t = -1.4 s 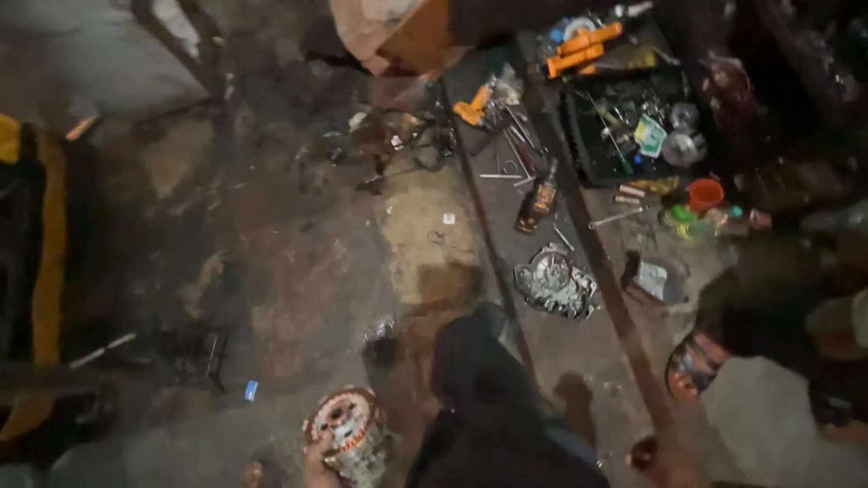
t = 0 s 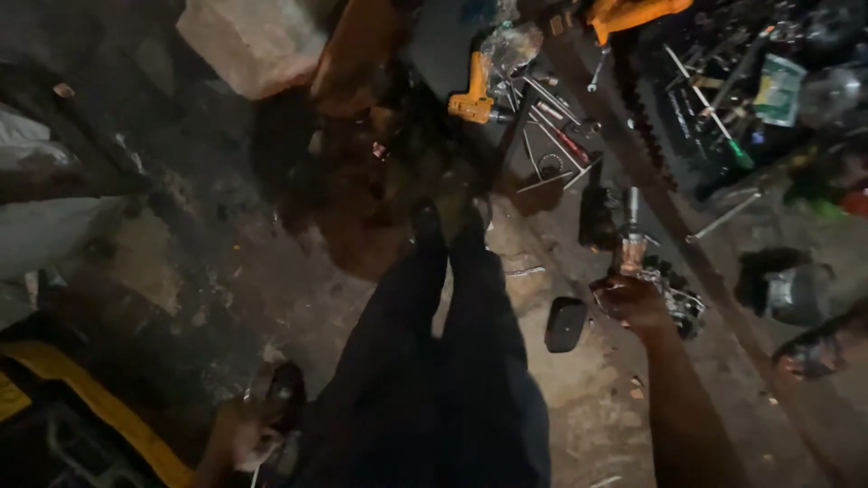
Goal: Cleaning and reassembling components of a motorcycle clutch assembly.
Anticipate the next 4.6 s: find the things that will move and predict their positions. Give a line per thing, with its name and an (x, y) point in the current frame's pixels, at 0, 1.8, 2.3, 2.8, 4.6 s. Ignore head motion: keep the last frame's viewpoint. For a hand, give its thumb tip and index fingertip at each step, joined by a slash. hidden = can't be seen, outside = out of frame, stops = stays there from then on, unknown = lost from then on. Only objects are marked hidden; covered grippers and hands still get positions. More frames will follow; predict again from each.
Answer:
clutch hub with friction plates: (277, 404) hidden hidden (355, 238) (584, 417)
impact wrench with socket: (631, 255) (452, 0) (457, 18) (457, 18) hidden
right hand: (606, 299)/(609, 286) (429, 5)/(442, 28) (452, 131)/(465, 138) (533, 384)/(542, 380) (556, 459)/(549, 446)

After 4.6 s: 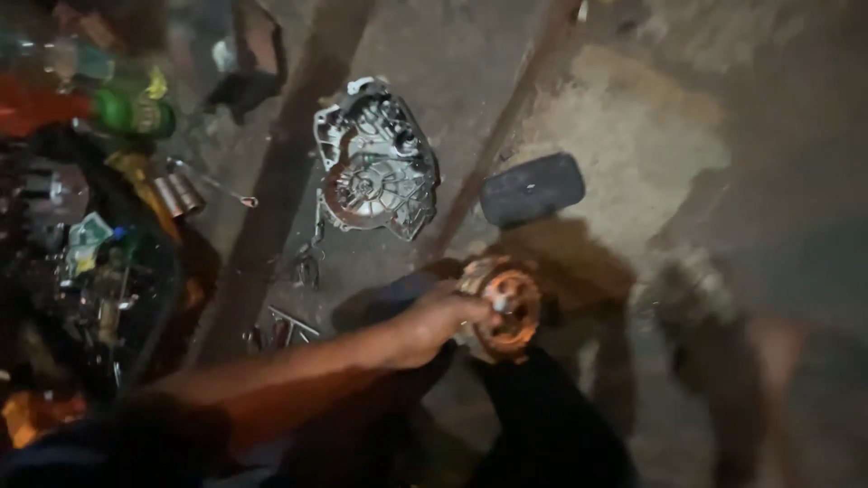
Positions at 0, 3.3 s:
left hand: (486, 315)/(502, 306) (323, 312)/(349, 288)

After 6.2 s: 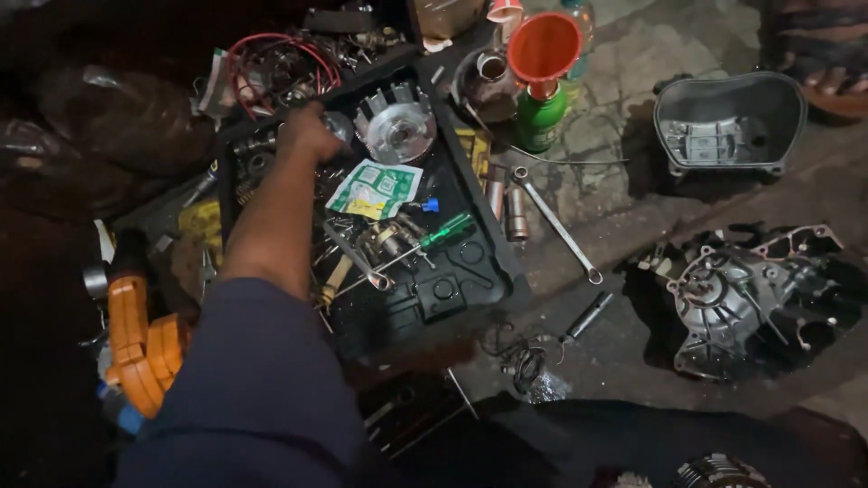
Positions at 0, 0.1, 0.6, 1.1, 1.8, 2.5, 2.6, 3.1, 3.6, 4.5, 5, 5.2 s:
round silver clutch pressure plate: (334, 131) (327, 123) (369, 124) (753, 319) (787, 287) outside outside outside (819, 362) (789, 414) (852, 378) (838, 379)
dirty cotton rag: hidden hidden hidden hidden outside outside outside outside outside outside (708, 486) (859, 467)
left hand: (345, 154)/(320, 114) (341, 142)/(312, 104) (274, 99)/(369, 67) (710, 229)/(813, 273) (814, 257)/(822, 247) outside outside outside (810, 320)/(834, 324) (846, 375)/outside (833, 306)/outside (821, 318)/(863, 345)

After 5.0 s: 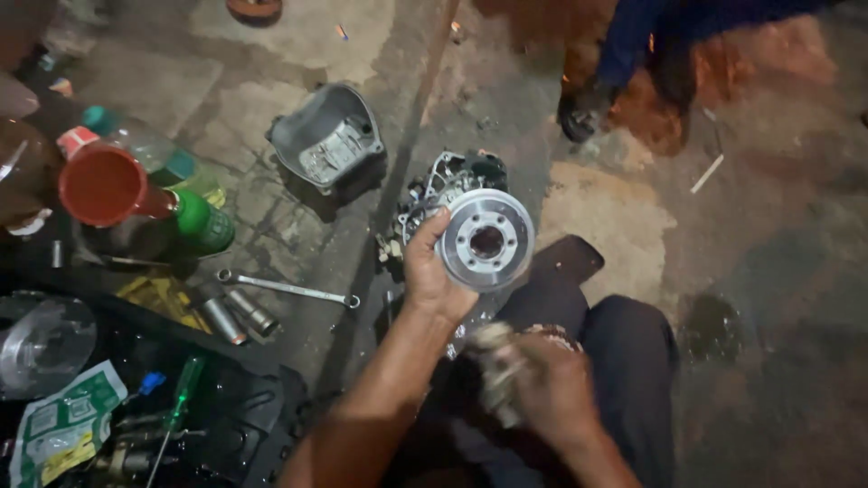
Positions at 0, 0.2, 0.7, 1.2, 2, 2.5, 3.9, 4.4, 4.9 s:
round silver clutch pressure plate: (486, 240) (490, 242) (465, 264) (504, 276) (465, 269) (474, 280) (466, 321) (486, 328) (473, 321)
dirty cotton rag: (496, 370) (524, 288) (492, 286) (513, 334) (558, 360) (559, 344) (501, 321) (514, 294) (505, 309)
left hand: (441, 211)/(476, 198) (452, 217)/(482, 212) (423, 239)/(461, 234) (466, 240)/(486, 232) (438, 236)/(458, 220) (411, 231)/(495, 228) (458, 272)/(489, 278) (489, 284)/(505, 287) (468, 267)/(495, 277)
right hand: (514, 365)/(498, 345) (541, 296)/(549, 261) (455, 314)/(453, 282) (522, 292)/(524, 250) (567, 339)/(558, 314) (591, 326)/(582, 312) (520, 333)/(502, 293) (521, 326)/(513, 303) (502, 336)/(507, 298)

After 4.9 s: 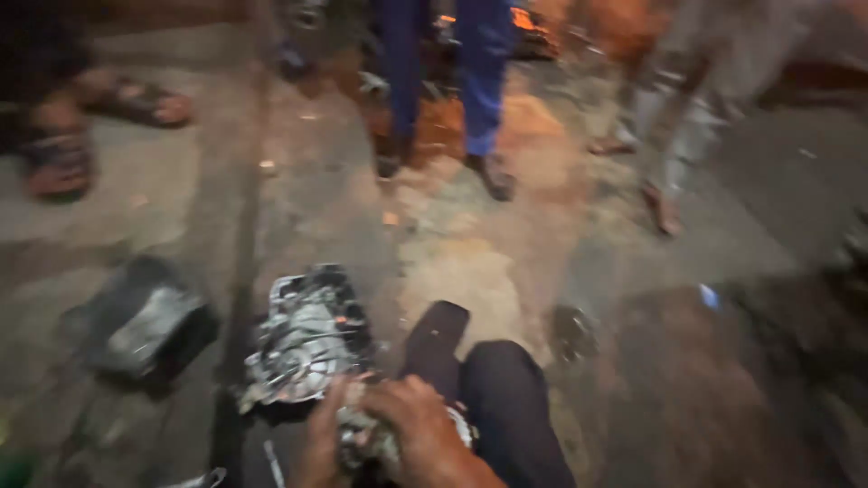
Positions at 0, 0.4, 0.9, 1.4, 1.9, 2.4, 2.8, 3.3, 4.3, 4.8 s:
round silver clutch pressure plate: (358, 436) (368, 442) (367, 435) (333, 406) (358, 434) (353, 428) (340, 386) (327, 386) (338, 405) (356, 428)
dirty cotton rag: (369, 413) (398, 429) (386, 404) (395, 442) (379, 455) (358, 436) (408, 437) (343, 440) (406, 425) (393, 401)
left hand: (335, 384)/(366, 383) (356, 401)/(375, 387) (345, 384)/(378, 383) (309, 372)/(331, 360) (337, 384)/(360, 365) (329, 376)/(346, 358) (269, 366)/(328, 333) (297, 378)/(320, 334) (301, 385)/(325, 362) (344, 396)/(361, 366)
right hand: (376, 441)/(365, 403) (383, 438)/(379, 415) (391, 464)/(379, 405) (393, 413)/(392, 396) (371, 428)/(371, 411) (372, 441)/(354, 400) (416, 427)/(413, 402) (351, 454)/(339, 419) (417, 416)/(419, 394) (382, 487)/(382, 433)

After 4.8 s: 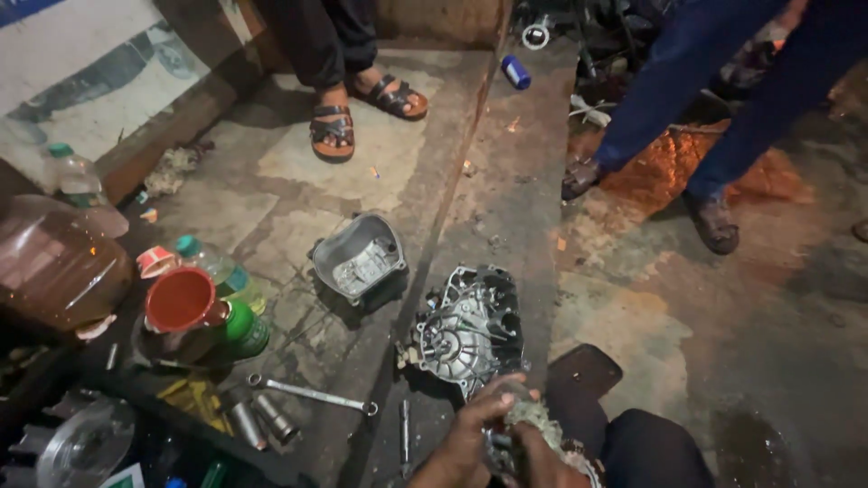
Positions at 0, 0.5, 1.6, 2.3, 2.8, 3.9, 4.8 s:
round silver clutch pressure plate: (505, 431) (516, 433) (493, 421) (499, 437) (507, 452) (512, 450) (513, 477)
dirty cotton rag: (533, 422) (546, 465) (537, 425) (606, 447) (553, 451) (556, 455) (579, 426)
left hand: (504, 396)/(522, 375) (518, 411)/(533, 389) (472, 384)/(504, 378) (460, 378)/(491, 406) (485, 388)/(511, 424) (456, 387)/(518, 416) (463, 379)/(534, 443)
right hand: outside/(515, 447) outside/(539, 447) outside/(533, 429) (628, 465)/(623, 424) outside/(549, 449) (551, 465)/(563, 453) (568, 439)/(565, 413)

